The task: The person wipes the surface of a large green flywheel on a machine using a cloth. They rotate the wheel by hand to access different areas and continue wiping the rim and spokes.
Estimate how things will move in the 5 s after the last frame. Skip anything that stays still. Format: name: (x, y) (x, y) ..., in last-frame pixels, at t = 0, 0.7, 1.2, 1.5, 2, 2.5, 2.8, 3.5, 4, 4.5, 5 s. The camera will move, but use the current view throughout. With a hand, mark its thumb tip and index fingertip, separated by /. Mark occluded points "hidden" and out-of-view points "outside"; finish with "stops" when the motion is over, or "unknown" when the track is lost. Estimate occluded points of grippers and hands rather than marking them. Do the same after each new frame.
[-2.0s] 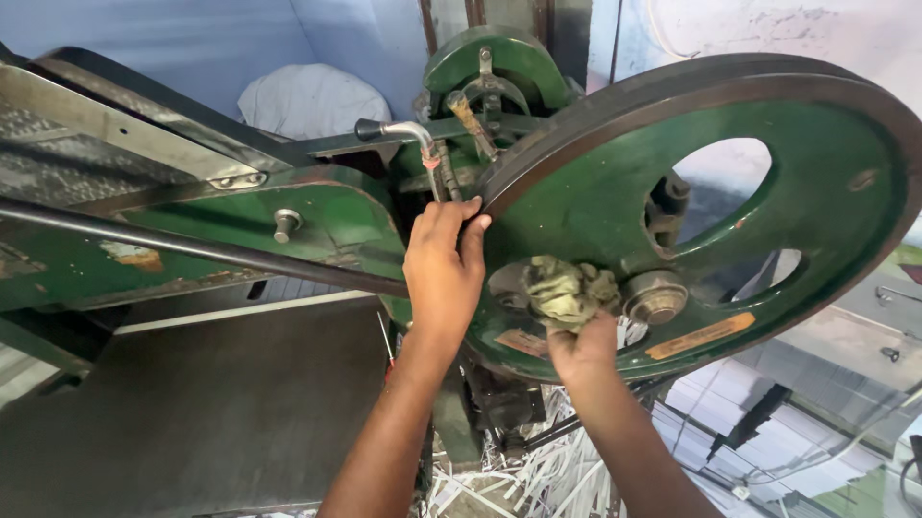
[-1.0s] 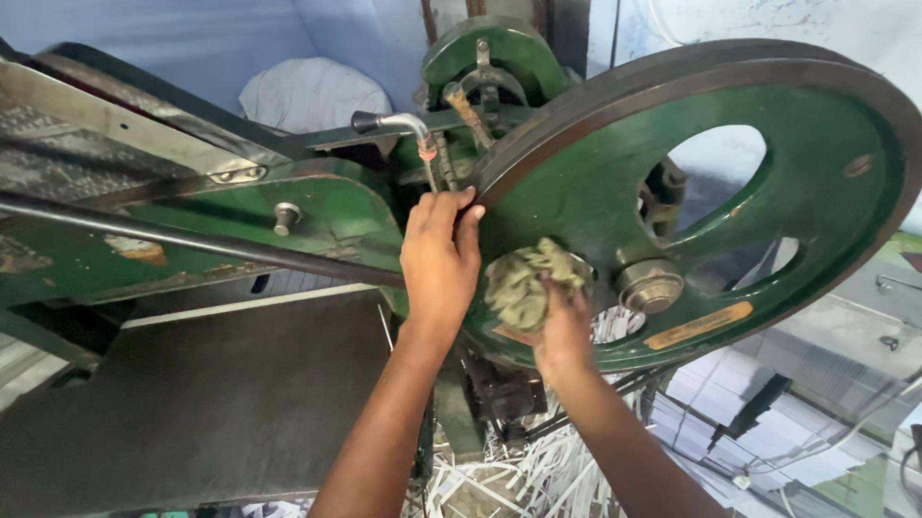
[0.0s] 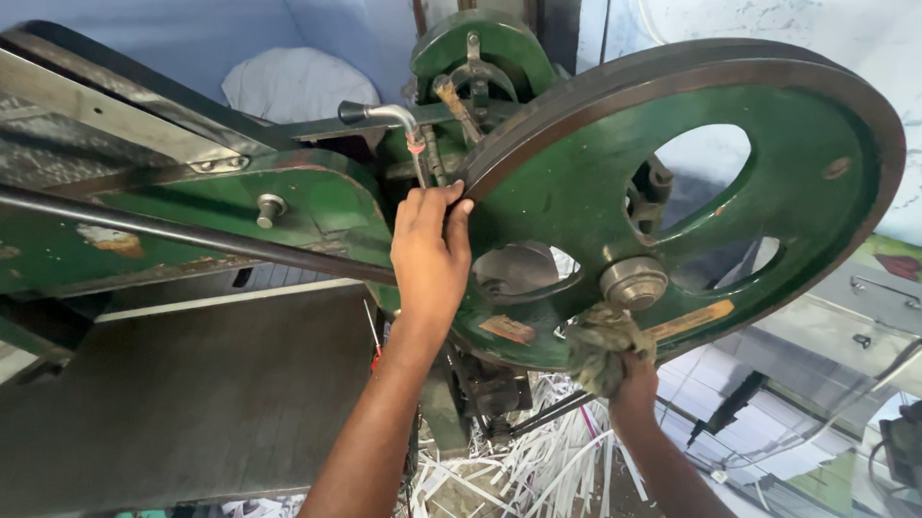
olive-green cloth: (605, 348) (615, 328) (592, 332) (586, 342) (582, 333) (593, 333) (599, 339) (593, 337) (581, 342) (585, 357) (681, 362)
right hand: (626, 350)/(617, 340) (643, 319)/(622, 299) (618, 315)/(595, 307) (597, 329)/(588, 326) (571, 359)/(569, 339) (615, 356)/(617, 348) (601, 341)/(607, 335) (622, 320)/(620, 333) (595, 331)/(589, 323) (602, 341)/(578, 341) (715, 357)/(687, 351)

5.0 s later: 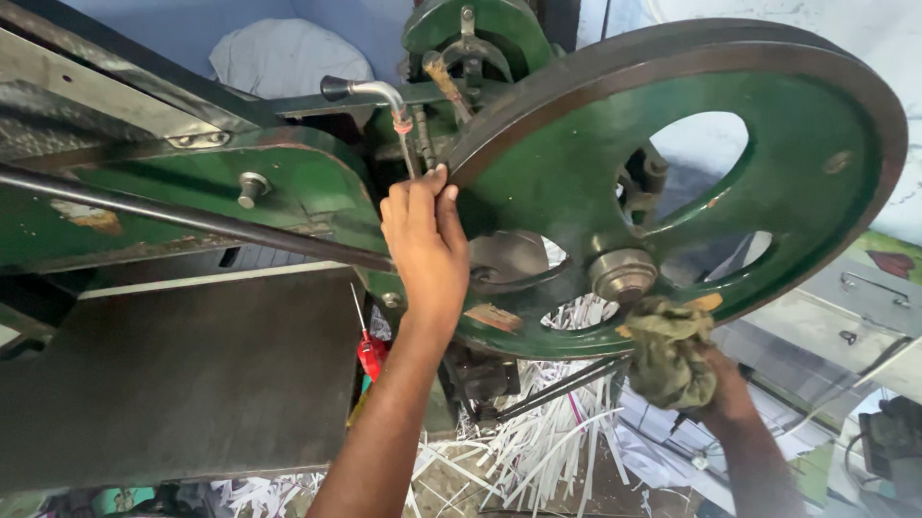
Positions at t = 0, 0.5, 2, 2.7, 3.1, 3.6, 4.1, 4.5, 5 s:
olive-green cloth: (668, 353) (747, 286) (670, 292) (751, 257) (728, 287) (672, 299) (641, 279) (625, 272) (628, 263)
right hand: (702, 348)/(675, 342) (780, 288)/(768, 274) (687, 276)/(688, 257) (768, 281)/(770, 264) (738, 306)/(745, 281) (700, 294)/(697, 283) (670, 303)/(666, 275) (588, 314)/(641, 254) (586, 307)/(651, 247)

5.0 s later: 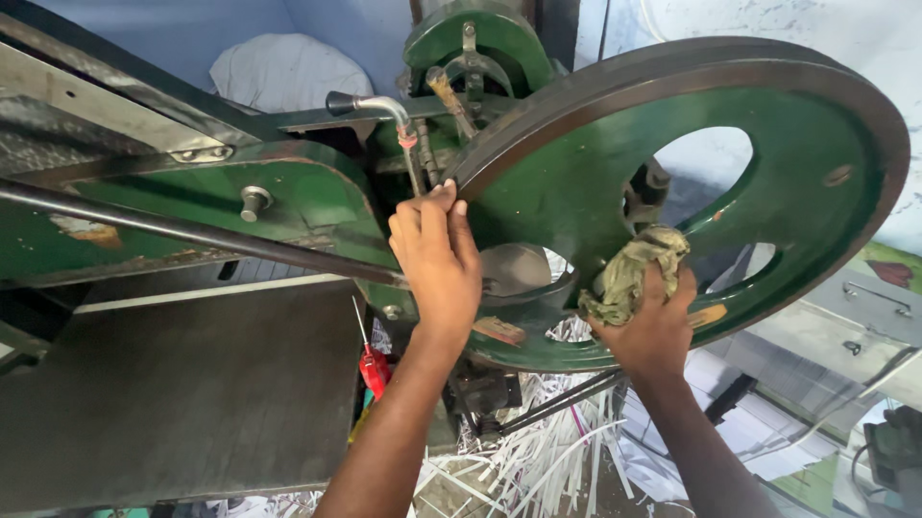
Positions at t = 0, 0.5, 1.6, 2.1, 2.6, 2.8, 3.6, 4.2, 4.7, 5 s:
olive-green cloth: (631, 275) (638, 284) (639, 295) (641, 286) (638, 284) (639, 285) (635, 280) (663, 307) (646, 297) (624, 306)
left hand: (459, 205)/(453, 184) (464, 206)/(456, 184) (467, 228)/(458, 179) (469, 231)/(455, 179) (470, 232)/(458, 179) (469, 233)/(457, 180) (499, 255)/(459, 199) (596, 320)/(594, 315) (570, 304)/(569, 299) (615, 286)/(594, 280)
right hand: (589, 319)/(653, 259) (598, 293)/(677, 277) (632, 279)/(688, 279) (618, 276)/(695, 280) (668, 257)/(639, 248) (626, 270)/(682, 268) (592, 319)/(659, 260) (691, 320)/(699, 287) (739, 264)/(753, 239) (705, 284)/(723, 264)

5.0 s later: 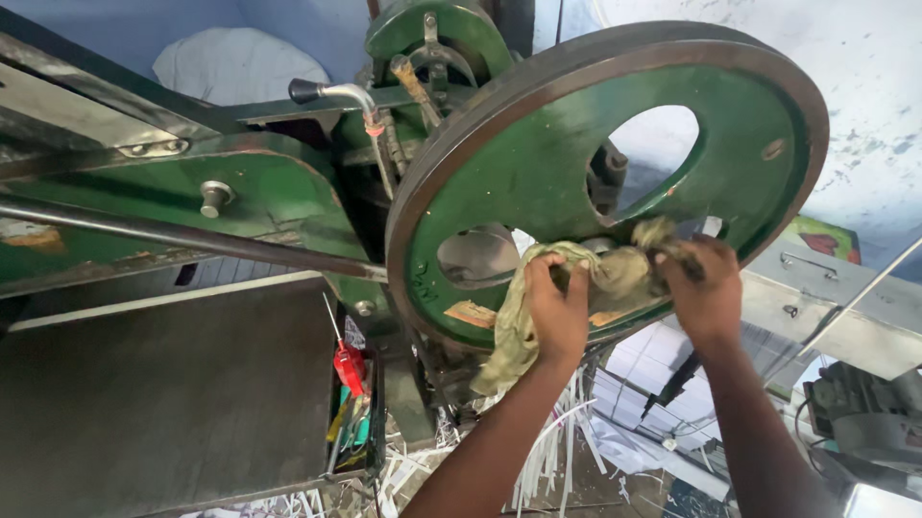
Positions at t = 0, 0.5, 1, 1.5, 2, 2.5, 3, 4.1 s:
olive-green cloth: (591, 285) (578, 297) (610, 292) (602, 299) (610, 297) (625, 290) (601, 284) (602, 306)
left hand: (581, 266)/(562, 262) (592, 252)/(558, 264) (603, 247)/(583, 250) (612, 247)/(602, 273) (583, 252)/(612, 258) (567, 265)/(615, 263) (597, 249)/(593, 245) (614, 268)/(614, 267)
right hand: (663, 260)/(678, 241) (619, 292)/(617, 309) (644, 245)/(661, 254) (625, 243)/(590, 281) (594, 251)/(601, 256) (579, 264)/(598, 278) (613, 245)/(610, 263) (585, 253)/(599, 260)

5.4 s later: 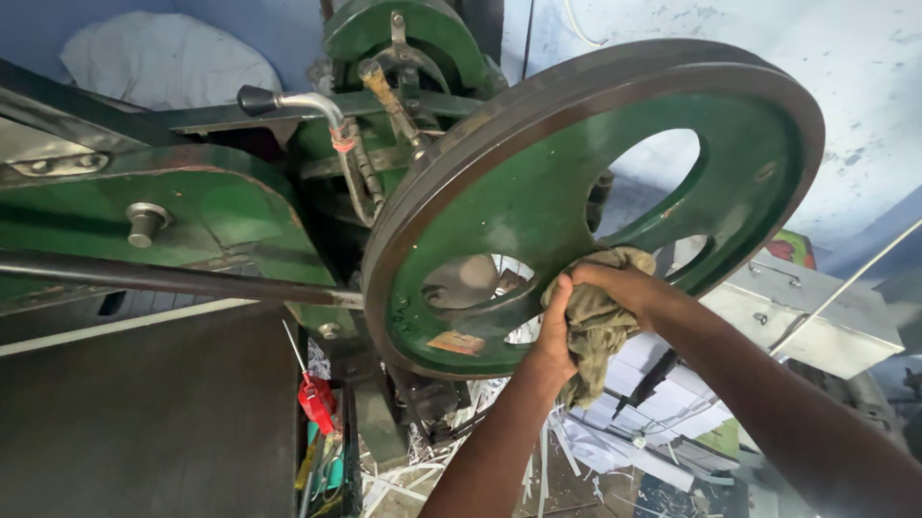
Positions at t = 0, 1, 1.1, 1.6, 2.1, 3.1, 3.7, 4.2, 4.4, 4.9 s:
olive-green cloth: (601, 317) (605, 321) (605, 319) (611, 315) (587, 306) (530, 241) (544, 263) (546, 277) (541, 268) (563, 170)
left hand: (559, 280)/(600, 277) (554, 287)/(602, 273) (552, 287)/(602, 274) (546, 284)/(603, 275) (546, 300)/(564, 292) (498, 228)/(495, 240) (527, 273)/(529, 272) (527, 283)/(512, 299) (520, 263)/(496, 281) (566, 122)/(531, 102)
right hand: (574, 273)/(570, 276) (572, 283)/(577, 282) (571, 279)/(571, 279) (564, 280)/(586, 284) (556, 299)/(592, 267) (548, 172)/(551, 191) (528, 221)/(538, 219) (560, 222)/(569, 218) (562, 214)/(579, 215) (627, 144)/(649, 124)

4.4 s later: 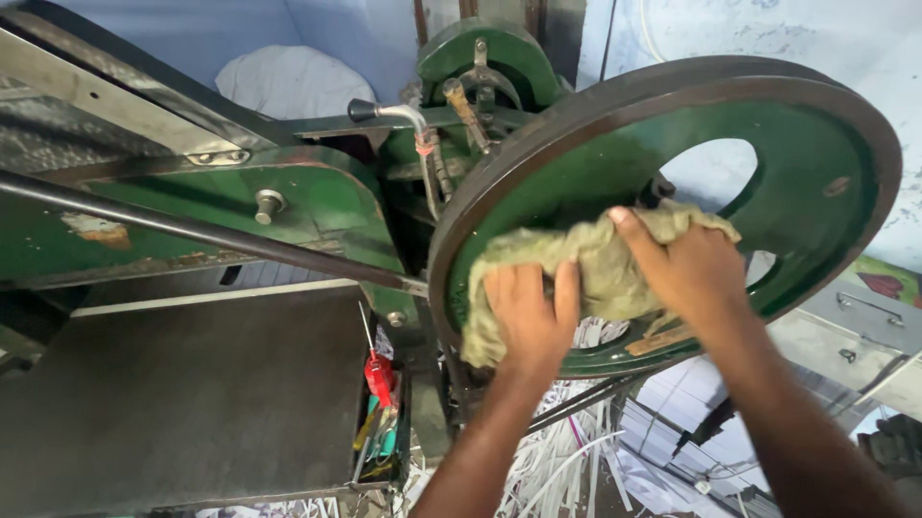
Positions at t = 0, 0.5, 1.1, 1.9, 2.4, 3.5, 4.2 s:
olive-green cloth: (594, 270) (616, 175) (634, 137) (552, 195) (544, 219) (566, 213) (594, 200)
large green flywheel: (664, 217) (664, 217) (664, 217) (664, 217) (661, 228) (675, 235) (687, 237)
left hand: (572, 263)/(548, 278) (621, 132)/(591, 114) (729, 111)/(729, 69) (617, 148)/(577, 114) (580, 169)/(534, 122) (596, 166)/(571, 98) (647, 141)/(620, 73)
right hand: (619, 221)/(638, 226) (677, 151)/(703, 134) (739, 179)/(787, 191) (757, 111)/(804, 74) (665, 146)/(704, 73) (709, 146)/(745, 73) (746, 140)/(779, 99)

